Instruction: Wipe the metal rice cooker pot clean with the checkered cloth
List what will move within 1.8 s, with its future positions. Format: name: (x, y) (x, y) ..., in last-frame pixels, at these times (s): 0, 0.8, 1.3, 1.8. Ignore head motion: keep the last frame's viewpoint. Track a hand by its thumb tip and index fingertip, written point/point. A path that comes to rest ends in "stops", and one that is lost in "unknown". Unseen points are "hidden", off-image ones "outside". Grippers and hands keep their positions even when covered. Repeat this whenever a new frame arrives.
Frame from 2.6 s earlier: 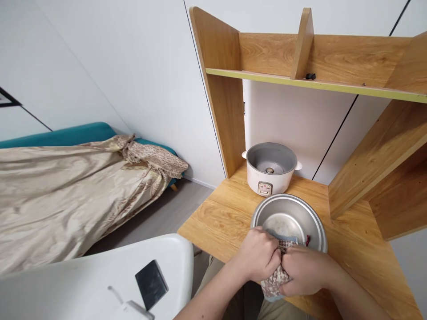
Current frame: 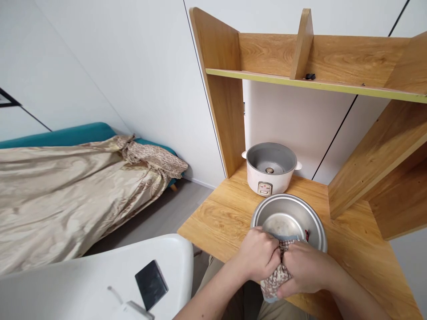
right hand: (278, 303)/(278, 276) (287, 295)/(283, 283) (285, 298)/(285, 280) (283, 298)/(284, 276)

